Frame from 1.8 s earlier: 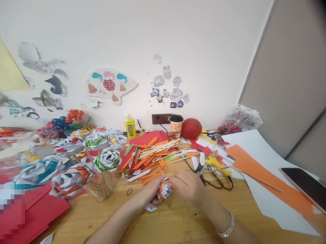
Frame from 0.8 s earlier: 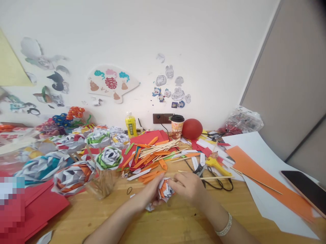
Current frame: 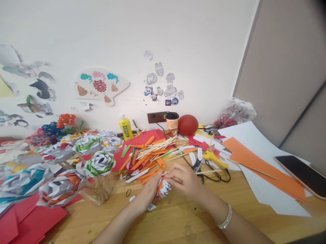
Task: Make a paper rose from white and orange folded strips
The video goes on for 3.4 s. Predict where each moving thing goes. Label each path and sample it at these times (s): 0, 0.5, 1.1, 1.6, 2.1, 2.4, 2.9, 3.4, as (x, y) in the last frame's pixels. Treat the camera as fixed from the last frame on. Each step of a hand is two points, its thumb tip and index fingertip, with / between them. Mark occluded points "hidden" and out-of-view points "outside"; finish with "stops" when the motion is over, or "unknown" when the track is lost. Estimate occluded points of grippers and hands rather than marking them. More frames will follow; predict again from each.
right hand: (168, 180)/(165, 179) (168, 179)/(167, 180) (168, 180)/(167, 180) (174, 174)/(170, 172) (167, 190)/(165, 188) (166, 188)/(167, 189) (168, 186)/(168, 188) (166, 185)/(167, 185)

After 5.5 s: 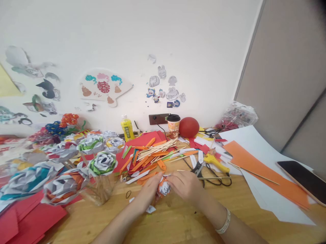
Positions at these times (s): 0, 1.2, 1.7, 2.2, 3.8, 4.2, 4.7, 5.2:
left hand: (163, 172)/(168, 184) (162, 172)/(165, 184) (162, 172)/(165, 183) (162, 172)/(164, 185) (161, 177)/(165, 188) (163, 184)/(168, 190) (162, 183)/(168, 188) (162, 181)/(167, 188)

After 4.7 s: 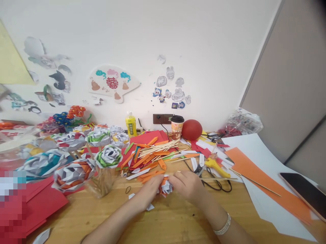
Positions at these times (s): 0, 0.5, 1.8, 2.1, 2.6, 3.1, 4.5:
right hand: (172, 181)/(170, 180) (171, 180)/(169, 180) (176, 171)/(175, 171) (171, 179)/(167, 179) (170, 182)/(169, 182) stops

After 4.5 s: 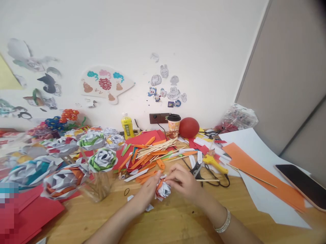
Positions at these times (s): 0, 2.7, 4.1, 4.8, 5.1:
white and orange paper rose: (163, 189) (163, 192) (158, 175) (163, 182) (164, 183)
wooden skewer: (197, 180) (193, 174) hidden (201, 168) (199, 166)
left hand: (162, 172)/(168, 184) (163, 176)/(167, 185) (155, 165)/(162, 163) (163, 172)/(169, 170) (164, 174)/(170, 171)

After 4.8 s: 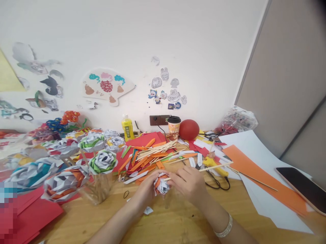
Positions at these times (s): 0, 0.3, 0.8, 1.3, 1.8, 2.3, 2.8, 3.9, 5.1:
white and orange paper rose: (162, 184) (163, 185) (163, 185) (165, 182) (166, 186) (167, 190) stops
wooden skewer: (201, 170) (199, 169) (198, 172) (199, 171) (197, 170) (198, 177) (201, 176) stops
left hand: (162, 174)/(168, 172) (164, 176)/(170, 173) (164, 173)/(170, 173) (163, 174)/(171, 177) (164, 174)/(170, 180) (165, 177)/(172, 182) (164, 176)/(173, 177) (165, 179)/(174, 181) (162, 177)/(169, 175)
right hand: (169, 181)/(171, 177) (169, 180)/(173, 179) (168, 181)/(168, 174) (172, 173)/(171, 175) (171, 179)/(170, 180) (172, 187)/(172, 181) (174, 184)/(170, 185) (174, 183)/(170, 186) (172, 181)/(169, 182)

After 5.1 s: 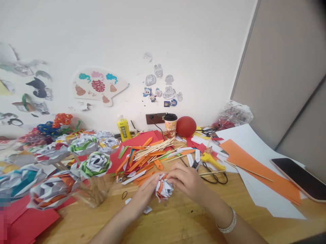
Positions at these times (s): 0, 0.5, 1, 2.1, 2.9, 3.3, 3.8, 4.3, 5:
white and orange paper rose: (164, 188) (163, 186) (160, 187) (161, 197) (162, 197) (160, 190) (160, 194) (159, 200) (161, 197)
wooden skewer: (199, 174) (198, 176) (193, 171) (193, 176) (195, 178) (197, 174) (193, 173) (193, 176) (194, 177)
left hand: (159, 177)/(167, 173) (159, 176)/(167, 173) (160, 172)/(164, 182) (165, 180)/(165, 192) unknown
right hand: (169, 179)/(166, 180) (169, 175)/(170, 179) (168, 183)/(164, 183) (163, 193)/(164, 192) (163, 189)/(165, 187) (173, 177)/(165, 175) (166, 192)/(164, 191) (164, 194)/(164, 193) (165, 189)/(166, 192)

